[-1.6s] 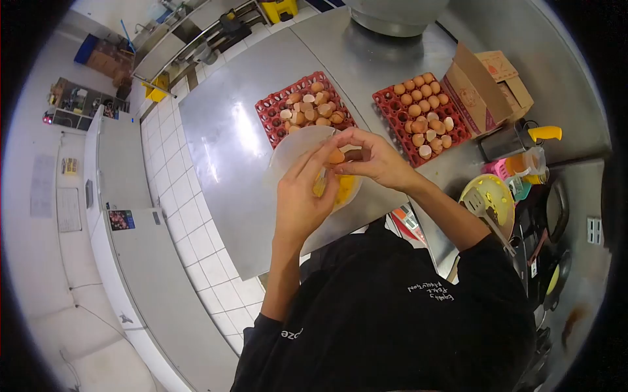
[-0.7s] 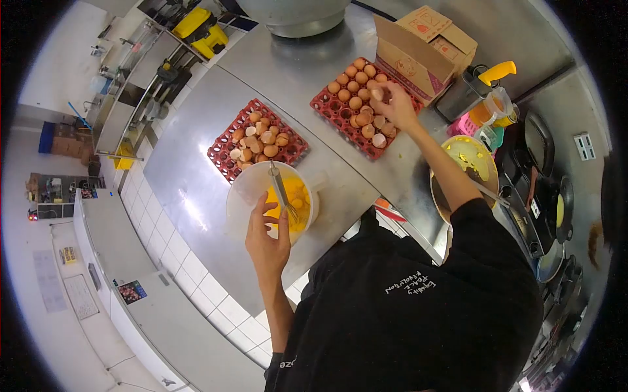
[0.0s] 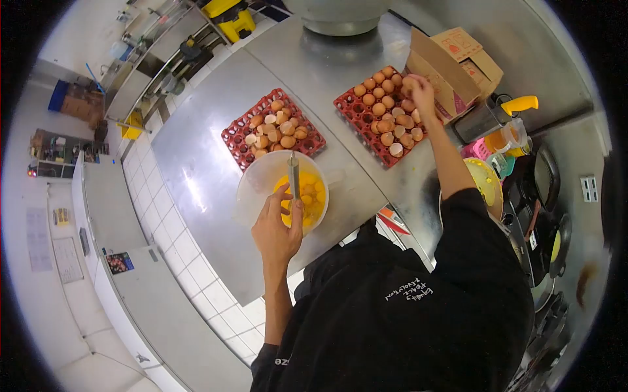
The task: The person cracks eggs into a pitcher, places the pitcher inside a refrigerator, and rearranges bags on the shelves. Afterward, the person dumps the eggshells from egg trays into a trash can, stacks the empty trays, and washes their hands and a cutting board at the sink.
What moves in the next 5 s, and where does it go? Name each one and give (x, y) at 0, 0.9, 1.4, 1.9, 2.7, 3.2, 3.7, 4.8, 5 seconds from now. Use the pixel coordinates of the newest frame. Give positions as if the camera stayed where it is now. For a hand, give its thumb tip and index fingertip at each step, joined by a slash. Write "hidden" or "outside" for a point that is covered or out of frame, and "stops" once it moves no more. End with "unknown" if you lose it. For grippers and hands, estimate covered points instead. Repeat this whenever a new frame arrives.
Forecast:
brown egg: (408, 83) (281, 198) (274, 199) (285, 189) (406, 88) hidden hidden hidden hidden
brown egg: (388, 102) (388, 102) (388, 102) (388, 102) (388, 102) (368, 95) (312, 182) (329, 154) (397, 93)
left hand: (299, 202)/(288, 187) (295, 204)/(283, 183) (265, 212)/(258, 189) (292, 194)/(270, 158) (310, 194)/(298, 172) (305, 194)/(296, 175) (305, 198)/(288, 174) (302, 199)/(287, 178) (310, 203)/(297, 185)
right hand: (407, 81)/(411, 74) (289, 200)/(280, 186) (290, 202)/(277, 188) (302, 196)/(289, 169) (402, 88)/(406, 81) (371, 93)/(362, 90) (309, 195)/(299, 176) (322, 172)/(317, 146) (386, 100)/(389, 87)

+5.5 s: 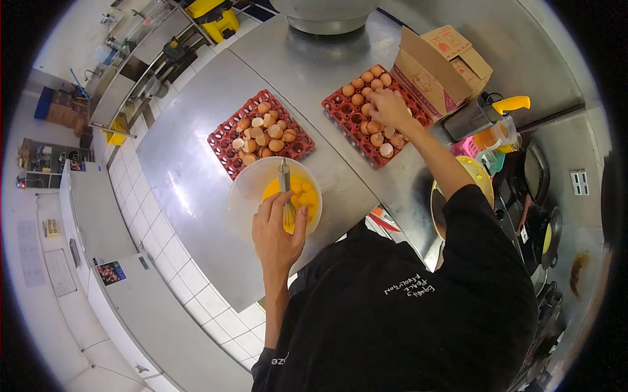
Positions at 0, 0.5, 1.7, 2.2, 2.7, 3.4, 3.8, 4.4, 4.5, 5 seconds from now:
brown egg: (367, 109) (364, 105) (281, 202) (278, 206) (276, 192) (363, 104) (362, 107) (362, 114) stops
brown egg: (357, 100) (357, 100) (357, 100) (357, 100) (357, 100) (357, 100) (354, 99) (309, 189) (305, 189) (264, 209)
left hand: (301, 207)/(291, 196) (302, 210)/(291, 200) (285, 217)/(271, 198) (282, 219)/(266, 203) (271, 214)/(258, 199) (299, 204)/(286, 190) (295, 203)/(284, 192) (295, 206)/(285, 193) (297, 209)/(285, 192) (259, 225)/(253, 209)
right hand: (375, 110)/(372, 100) (361, 106)/(363, 91) (283, 211)/(276, 201) (286, 216)/(270, 205) (293, 194)/(269, 178) (363, 105)/(361, 90) (353, 97)/(352, 88) (309, 201)/(300, 185) (307, 200)/(298, 185) (286, 208)/(261, 189)

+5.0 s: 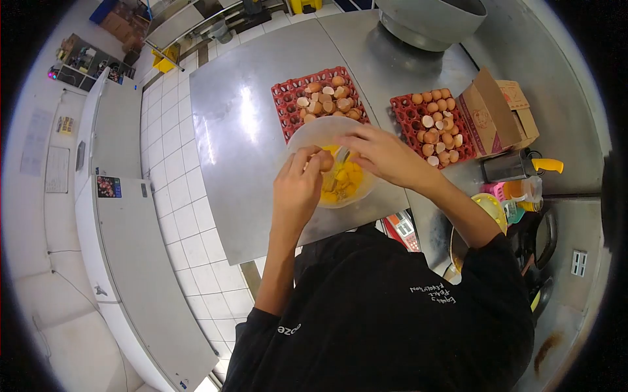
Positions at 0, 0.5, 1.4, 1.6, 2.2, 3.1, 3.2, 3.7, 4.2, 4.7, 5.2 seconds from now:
brown egg: (332, 158) (385, 143) hidden hidden hidden hidden hidden hidden hidden hidden hidden
brown egg: (417, 99) (417, 99) (419, 92) (419, 94) (373, 162) (390, 147) (412, 127) (428, 99) hidden hidden hidden
brown egg: (427, 97) (427, 97) (427, 97) (427, 97) (427, 97) (427, 97) (427, 97) (427, 92) (427, 87) (375, 151) (340, 154)
left hand: (319, 171)/(324, 152) (369, 174)/(364, 138) (376, 177)/(366, 153) (373, 174)/(361, 151) (366, 173)/(363, 144) (370, 163)/(362, 145) (370, 168)/(361, 151) (374, 172)/(368, 158) (373, 171)/(367, 157) (368, 171)/(365, 145) (328, 171)/(336, 158)
right hand: (353, 164)/(339, 137) (390, 147)/(372, 137) (415, 98)/(417, 93) (420, 90)/(410, 86) (366, 168)/(367, 150) (379, 159)/(376, 134) (401, 131)/(404, 115) (427, 97)/(428, 89) (426, 81)/(421, 80) (376, 164)/(372, 145) (361, 162)/(342, 138)

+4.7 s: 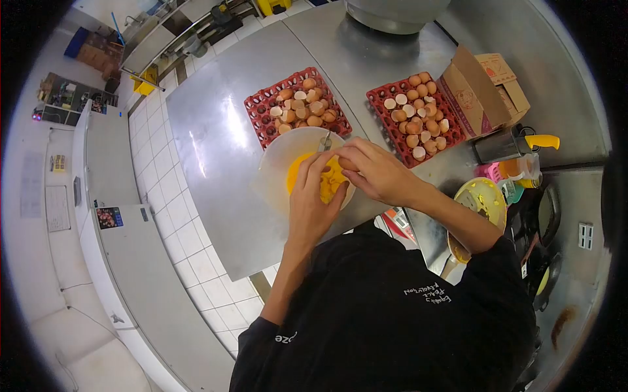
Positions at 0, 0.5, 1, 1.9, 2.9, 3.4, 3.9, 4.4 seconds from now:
brown egg: (344, 161) (306, 171) (359, 158) hidden hidden hidden hidden hidden
brown egg: (422, 90) (422, 90) (422, 90) (420, 89) (337, 167) (304, 163) (422, 118) hidden
left hand: (341, 182)/(333, 156) (298, 189)/(303, 176) (345, 153)/(326, 125) (343, 177)/(337, 164) (336, 185)/(328, 157) (297, 186)/(300, 171) (347, 189)/(336, 169) (349, 185)/(337, 168)
right hand: (347, 175)/(341, 155) (332, 173)/(308, 153) (358, 168)/(342, 147) (416, 87)/(422, 79) (330, 179)/(324, 153) (326, 167)/(305, 146) (411, 131)/(411, 111) (408, 94)/(409, 88)

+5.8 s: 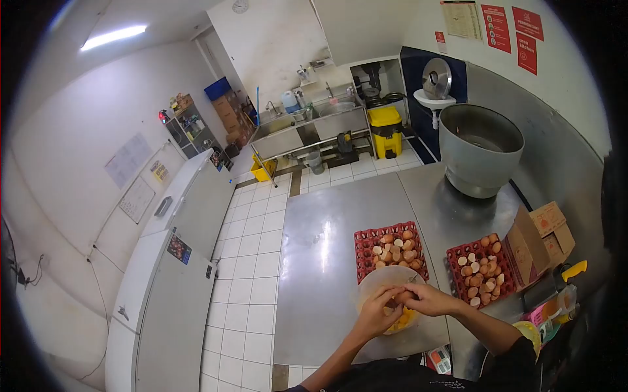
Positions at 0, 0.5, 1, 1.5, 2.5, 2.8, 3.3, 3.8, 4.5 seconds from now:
brown egg: (403, 297) (399, 298) (432, 286) (486, 260) hidden hidden hidden hidden hidden
brown egg: hidden hidden hidden hidden (454, 270) (423, 295) (408, 297) (418, 289) hidden
left hand: (400, 306)/(402, 288) (397, 303)/(397, 290) (408, 301)/(406, 286) (414, 309)/(412, 299) (413, 309)/(411, 302) (411, 310)/(409, 294) (400, 308)/(405, 291) (412, 299)/(409, 287) (421, 307)/(418, 296)
right hand: (403, 302)/(399, 294) (406, 302)/(398, 287) (428, 296)/(428, 276) (483, 263)/(487, 252) (449, 277)/(448, 265) (419, 305)/(419, 291) (407, 308)/(404, 292) (414, 301)/(412, 283) (490, 241)/(489, 233)

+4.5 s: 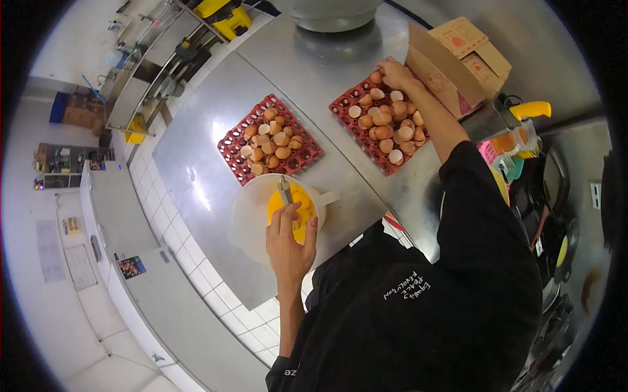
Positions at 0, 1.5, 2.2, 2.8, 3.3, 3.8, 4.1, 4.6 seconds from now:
brown egg: (377, 76) (261, 222) (383, 118) hidden hidden hidden hidden hidden
brown egg: (382, 74) (382, 74) (382, 74) (382, 74) (375, 78) (378, 79) (366, 65) (273, 188)
brown egg: (396, 80) (396, 80) (396, 80) hidden hidden hidden (375, 87) (275, 227)
left hand: (311, 219)/(299, 207) (261, 242)/(256, 229) (267, 230)/(257, 219) (258, 228)/(252, 220) (261, 224)/(256, 217) (262, 222)/(258, 217) (270, 217)/(264, 204) (252, 220)/(265, 211)
right hand: (385, 74)/(380, 66) (282, 222)/(258, 208) (380, 123)/(375, 107) (376, 81)/(373, 67) (377, 82)/(375, 71) (375, 78)/(380, 72) (375, 50)/(357, 58) (293, 162)/(280, 155)

